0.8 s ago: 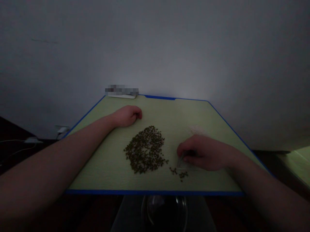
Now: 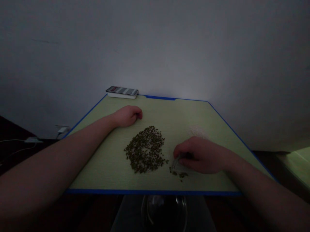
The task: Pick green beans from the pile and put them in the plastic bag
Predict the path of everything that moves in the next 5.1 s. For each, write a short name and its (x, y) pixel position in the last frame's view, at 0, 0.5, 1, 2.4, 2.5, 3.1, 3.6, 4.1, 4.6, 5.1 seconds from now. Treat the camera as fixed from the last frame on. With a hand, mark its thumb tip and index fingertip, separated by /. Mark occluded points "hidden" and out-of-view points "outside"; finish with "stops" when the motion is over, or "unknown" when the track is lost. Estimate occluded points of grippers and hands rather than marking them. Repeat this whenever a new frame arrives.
clear plastic ruler: (180, 165) (191, 150) (183, 156) (179, 157) (180, 158) (179, 160) (175, 165) (175, 160) (174, 161) (174, 162)
right hand: (184, 162)/(177, 162) (188, 144)/(184, 144) (185, 153)/(181, 155) (181, 153)/(173, 155) (182, 153)/(174, 155) (181, 155)/(176, 157) (177, 160)/(170, 162) (177, 155)/(172, 156) (177, 155)/(171, 156) (177, 158)/(171, 158)

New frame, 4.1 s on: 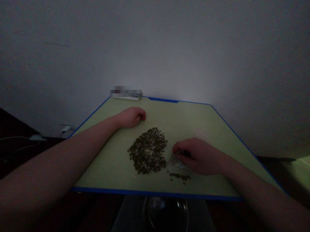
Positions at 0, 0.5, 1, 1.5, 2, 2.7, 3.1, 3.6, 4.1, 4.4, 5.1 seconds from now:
clear plastic ruler: (178, 162) (177, 163) (177, 164) (177, 161) (192, 143) (177, 150) (189, 142) (182, 147) (186, 142) (176, 147) (174, 156)
left hand: (138, 119)/(143, 121) (138, 119)/(143, 121) (138, 118)/(143, 120) (138, 118)/(143, 120) (138, 119)/(143, 121) (138, 118)/(143, 121) (137, 119)/(143, 121) (141, 117)/(145, 119) (145, 118)/(144, 119) stops
right hand: (180, 157)/(175, 158) (180, 157)/(173, 158) (180, 160)/(174, 160) (179, 155)/(175, 155) (192, 136)/(190, 136) (178, 147)/(173, 146) (189, 136)/(186, 135) (183, 141)/(178, 139) (186, 136)/(182, 136) (178, 144)/(172, 143) (175, 153)/(168, 154)

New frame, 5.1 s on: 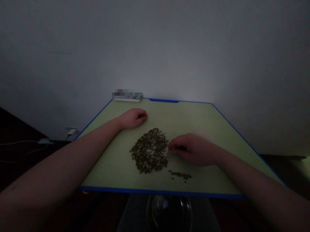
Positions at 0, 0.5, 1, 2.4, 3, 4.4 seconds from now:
clear plastic ruler: (175, 155) (181, 163) (194, 183) (183, 176) (189, 185) (201, 142)
small cluster of green beans: (181, 175) (181, 175) (180, 180) (176, 183) (173, 185) (173, 185)
right hand: (176, 152)/(169, 153) (184, 159)/(178, 161) (194, 175)/(186, 176) (183, 170)/(177, 172) (191, 182)/(183, 183) (201, 136)/(197, 136)

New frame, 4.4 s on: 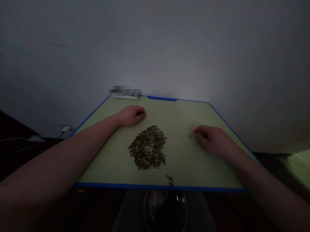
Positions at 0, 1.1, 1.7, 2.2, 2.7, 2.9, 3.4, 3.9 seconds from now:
clear plastic ruler: (198, 140) (175, 161) (193, 153) (173, 156) (195, 144) (193, 146) (189, 141) (173, 156)
right hand: (198, 134)/(194, 134) (177, 156)/(171, 158) (193, 146)/(189, 147) (176, 151)/(171, 154) (194, 137)/(191, 138) (192, 141)/(188, 141) (188, 135)/(185, 135) (175, 151)/(170, 152)

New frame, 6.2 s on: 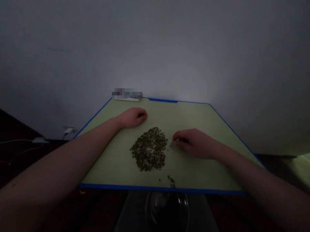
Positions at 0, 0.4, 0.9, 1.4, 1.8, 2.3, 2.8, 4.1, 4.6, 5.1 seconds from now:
clear plastic ruler: (177, 146) (170, 148) (176, 159) (174, 162) (181, 166) (187, 153) (177, 161) (180, 183) (167, 182) (182, 176)
right hand: (179, 143)/(174, 143) (171, 144)/(164, 146) (178, 154)/(172, 158) (175, 157)/(170, 161) (184, 162)/(178, 164) (189, 147)/(184, 147) (179, 157)/(173, 160) (180, 179)/(173, 182) (167, 177)/(158, 181) (183, 171)/(176, 173)

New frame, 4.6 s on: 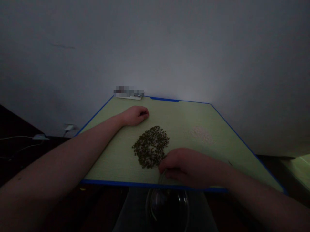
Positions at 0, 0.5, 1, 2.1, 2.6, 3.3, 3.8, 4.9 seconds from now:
clear plastic ruler: (169, 180) (183, 174) (173, 170) (182, 168) (179, 159) (177, 159) (179, 160) (197, 150)
right hand: (168, 175)/(160, 178) (185, 169)/(177, 171) (175, 165)/(166, 165) (184, 164)/(176, 166) (183, 154)/(176, 153) (180, 154)/(173, 153) (182, 155)/(175, 153) (194, 141)/(190, 140)

